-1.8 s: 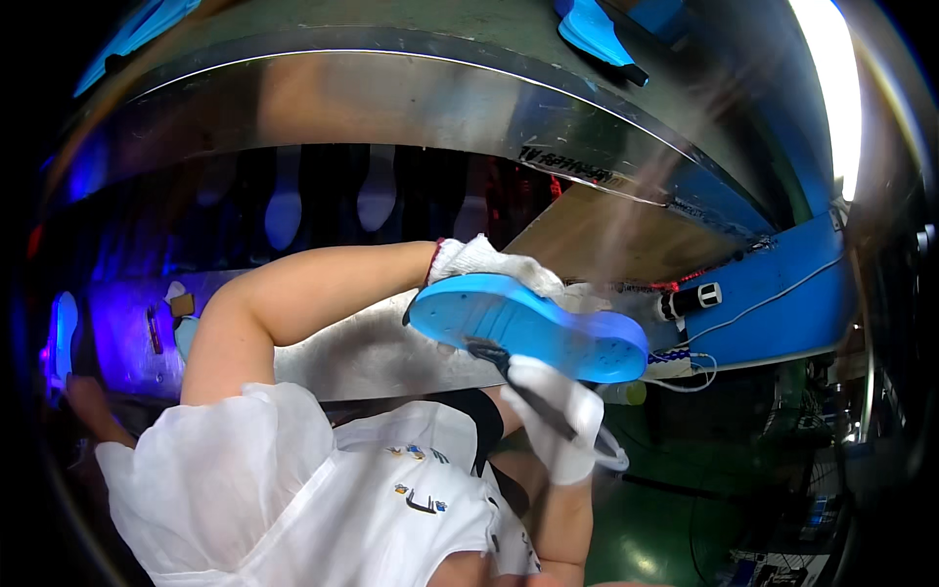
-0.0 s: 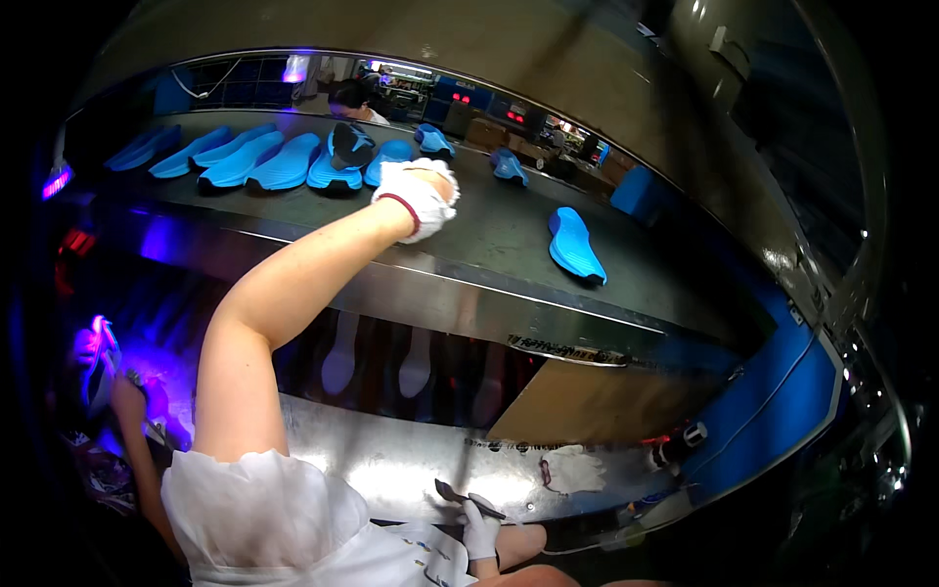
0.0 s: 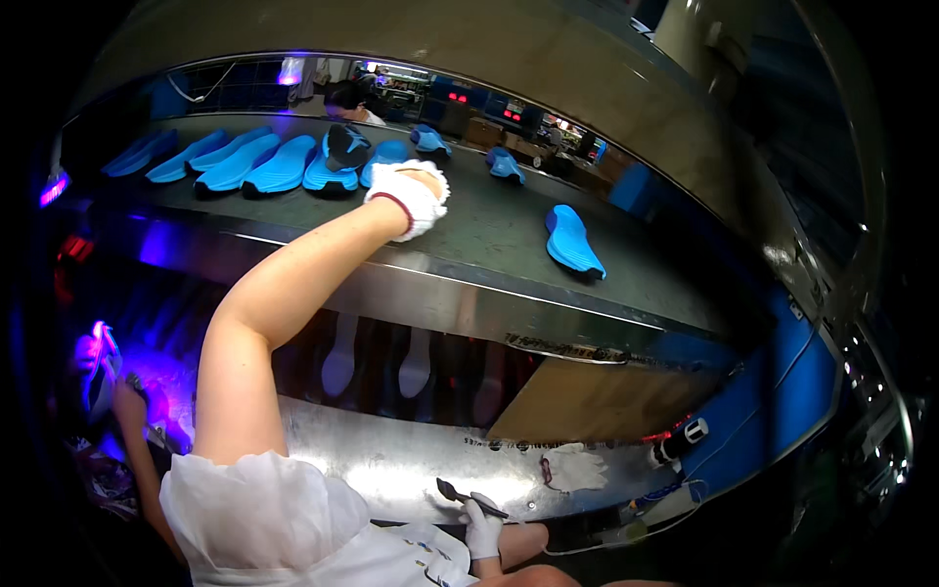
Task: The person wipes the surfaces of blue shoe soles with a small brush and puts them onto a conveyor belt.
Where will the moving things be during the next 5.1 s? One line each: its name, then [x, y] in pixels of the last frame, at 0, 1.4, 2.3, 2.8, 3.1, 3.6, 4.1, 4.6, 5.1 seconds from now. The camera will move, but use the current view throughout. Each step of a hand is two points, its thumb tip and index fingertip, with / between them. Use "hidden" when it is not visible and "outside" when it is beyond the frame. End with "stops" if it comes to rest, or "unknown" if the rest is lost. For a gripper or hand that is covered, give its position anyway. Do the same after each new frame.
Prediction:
black brush with hose: [471, 499] [470, 503] [465, 509] [463, 509] [465, 505] [552, 513] [537, 511] [541, 486] [498, 505]
blue shoe sole: [384, 161] [393, 169] [393, 167] [388, 163] [419, 175] [475, 446] [467, 477] [487, 477] [485, 470]
left hand: [431, 211]/[426, 197] [561, 248]/[546, 227] [435, 215]/[440, 201] [432, 213]/[437, 201] [444, 206]/[433, 197] [437, 525]/[434, 516] [451, 457]/[476, 478] [455, 452]/[497, 472] [445, 444]/[491, 465]
right hand: [467, 502]/[470, 493] [465, 506]/[469, 498] [468, 507]/[469, 501] [464, 510]/[469, 500] [461, 512]/[465, 503] [556, 522]/[561, 515] [538, 516]/[544, 508] [519, 487]/[528, 483] [479, 497]/[492, 488]

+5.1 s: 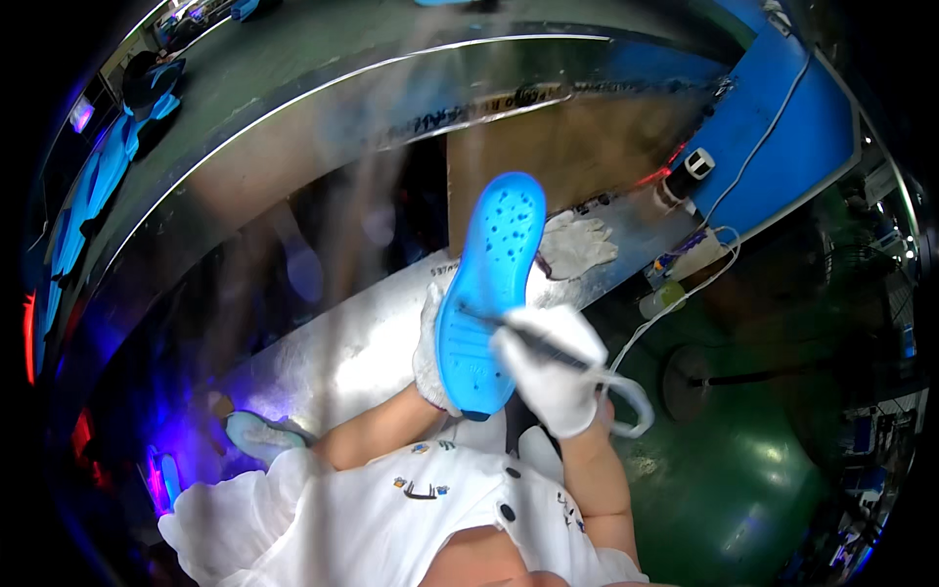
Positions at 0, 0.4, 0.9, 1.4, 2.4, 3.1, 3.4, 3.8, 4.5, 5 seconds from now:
black brush with hose: [525, 338] [485, 375] [486, 395] [460, 377] [477, 373] [549, 412] [501, 343] [486, 353] [470, 365] [467, 362]
blue shoe sole: [490, 293] [480, 289] [474, 282] [503, 308] [489, 312] [426, 210] [346, 11] stops
blue shoe sole: [151, 81] [151, 81] [151, 81] [151, 81] [151, 81] [151, 81] [151, 81] [151, 81] [151, 64] [126, 69]
left hand: [433, 284]/[495, 279] [416, 283]/[486, 277] [411, 272]/[503, 275] [448, 263]/[484, 272] [478, 284]/[515, 271] [320, 148]/[409, 165] [385, 66]/[440, 87] [287, 43]/[280, 32] [172, 64]/[167, 71] [111, 97]/[123, 80]
right hand: [499, 336]/[509, 321] [479, 367]/[483, 354] [481, 391]/[487, 379] [462, 398]/[455, 377] [496, 403]/[478, 387] [519, 428]/[535, 406] [496, 354]/[499, 335] [479, 363]/[482, 345] [467, 374]/[468, 359] [468, 366]/[467, 352]

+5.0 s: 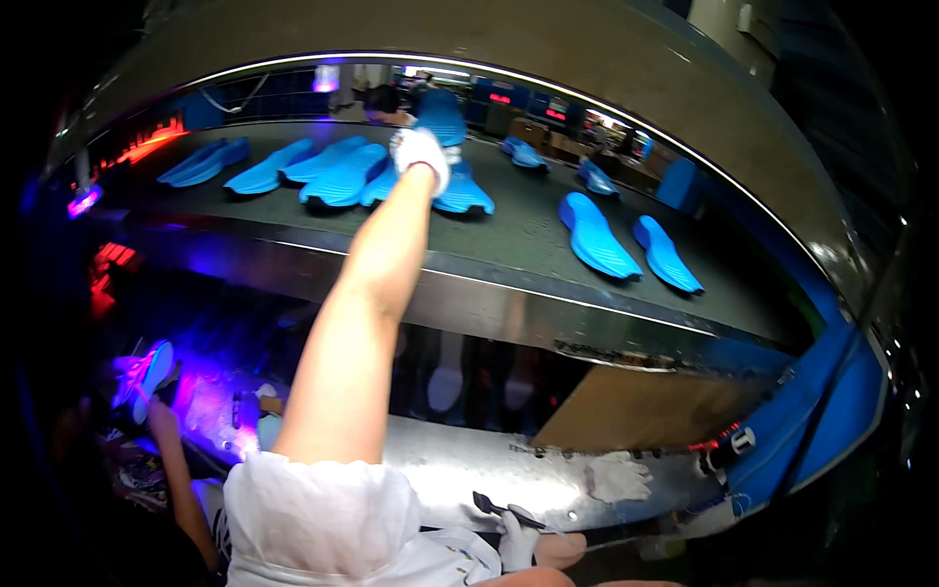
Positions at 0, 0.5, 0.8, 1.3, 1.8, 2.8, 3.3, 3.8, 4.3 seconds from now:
black brush with hose: [506, 512] [510, 515] [505, 514] [507, 517] [611, 557] [569, 524] [564, 542] [563, 520] [551, 531]
blue shoe sole: [440, 120] [453, 133] [432, 119] [505, 116] [559, 455] [527, 503] [533, 505] [548, 491] [544, 486]
left hand: [425, 129]/[436, 128] [439, 122]/[460, 129] [451, 125]/[470, 136] [500, 135]/[507, 152] [502, 501]/[507, 493] [514, 510]/[520, 512] [509, 484]/[543, 514] [505, 469]/[555, 492] [506, 464]/[559, 491]
right hand: [506, 515]/[510, 506] [510, 515]/[514, 508] [506, 517]/[510, 509] [510, 519]/[514, 511] [618, 555]/[623, 546] [568, 532]/[574, 524] [577, 546]/[580, 540] [544, 523]/[558, 516] [530, 533]/[546, 526]

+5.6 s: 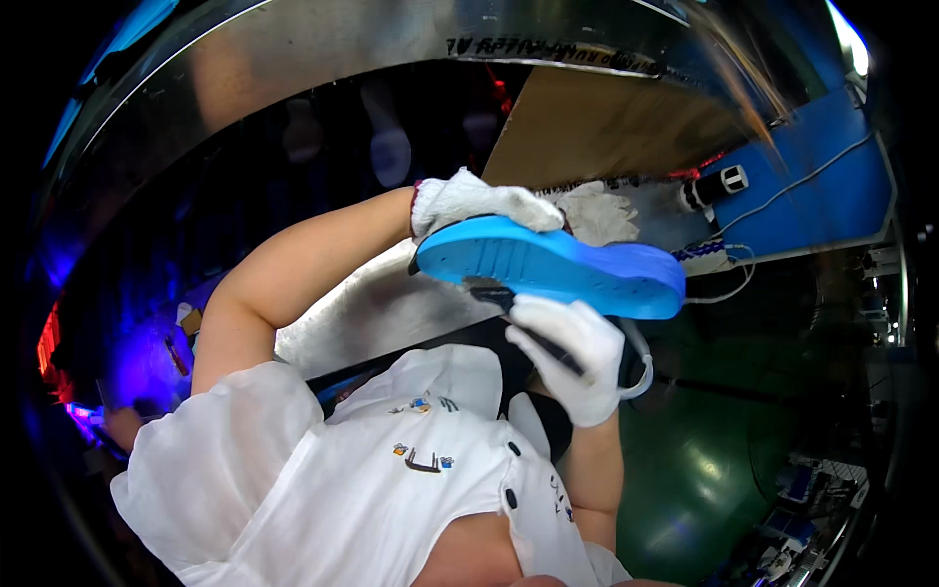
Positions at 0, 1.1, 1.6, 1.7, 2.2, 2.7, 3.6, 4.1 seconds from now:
black brush with hose: [525, 323] [569, 390] [517, 290] [494, 289] [483, 311] [502, 294] [490, 301] [499, 304]
blue shoe sole: [549, 269] [499, 224] hidden hidden hidden hidden hidden hidden
left hand: [502, 267]/[555, 235] [393, 293]/[433, 221] outside outside outside outside outside outside
right hand: [521, 340]/[528, 318] [539, 401]/[561, 379] [514, 300]/[525, 279] [492, 298]/[496, 281] [487, 316]/[486, 301] [504, 293]/[502, 289] [497, 299]/[494, 287] [501, 304]/[499, 294]

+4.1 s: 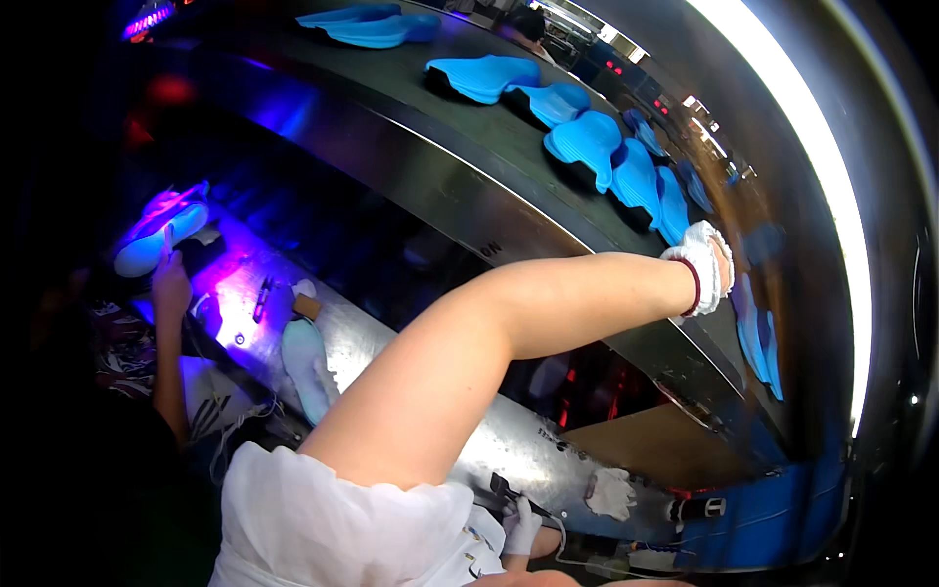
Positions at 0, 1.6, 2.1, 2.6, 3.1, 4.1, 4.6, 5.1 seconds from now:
black brush with hose: [516, 497] [513, 492] [513, 491] [506, 492] [505, 491] [498, 487] [493, 488] [489, 485]
blue shoe sole: [671, 205] [664, 197] [674, 204] [681, 206] [677, 211] [689, 217] [693, 230] hidden
left hand: [680, 300]/[689, 289] [674, 284]/[677, 273] [684, 277]/[684, 266] [691, 284]/[688, 274] [672, 282]/[673, 271] [680, 293]/[676, 283] [678, 293]/[679, 282] [725, 295]/[751, 242]
right hand: [520, 498]/[520, 491] [520, 495]/[520, 485] [517, 494]/[518, 485] [511, 496]/[510, 491] [508, 493]/[511, 484] [502, 490]/[503, 481] stops

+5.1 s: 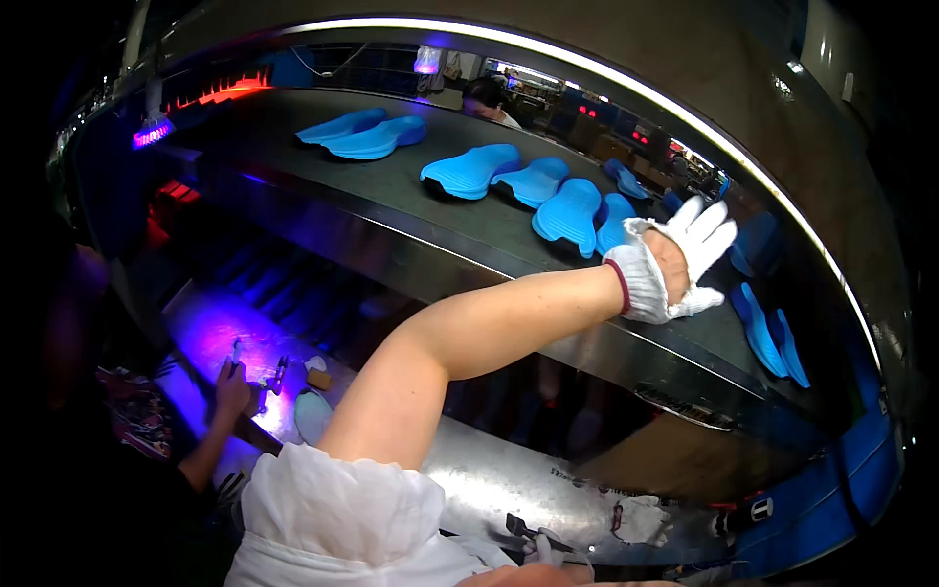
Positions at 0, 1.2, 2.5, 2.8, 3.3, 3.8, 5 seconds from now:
black brush with hose: [534, 534] [536, 530] [587, 542] [600, 523] [624, 533] [600, 534] [527, 549]
blue shoe sole: hidden [694, 276] [555, 503] [582, 515] [599, 506] [592, 495] [576, 521]
left hand: [710, 301]/[722, 243] [672, 308]/[676, 297] [531, 475]/[554, 515] [555, 487]/[583, 519] [553, 484]/[588, 512] [544, 470]/[585, 499] [556, 481]/[575, 488]
right hand: [544, 535]/[547, 527] [543, 533]/[546, 525] [595, 549]/[596, 544] [593, 525]/[603, 524] [606, 530]/[623, 526] [576, 536]/[593, 528] [525, 554]/[530, 543]

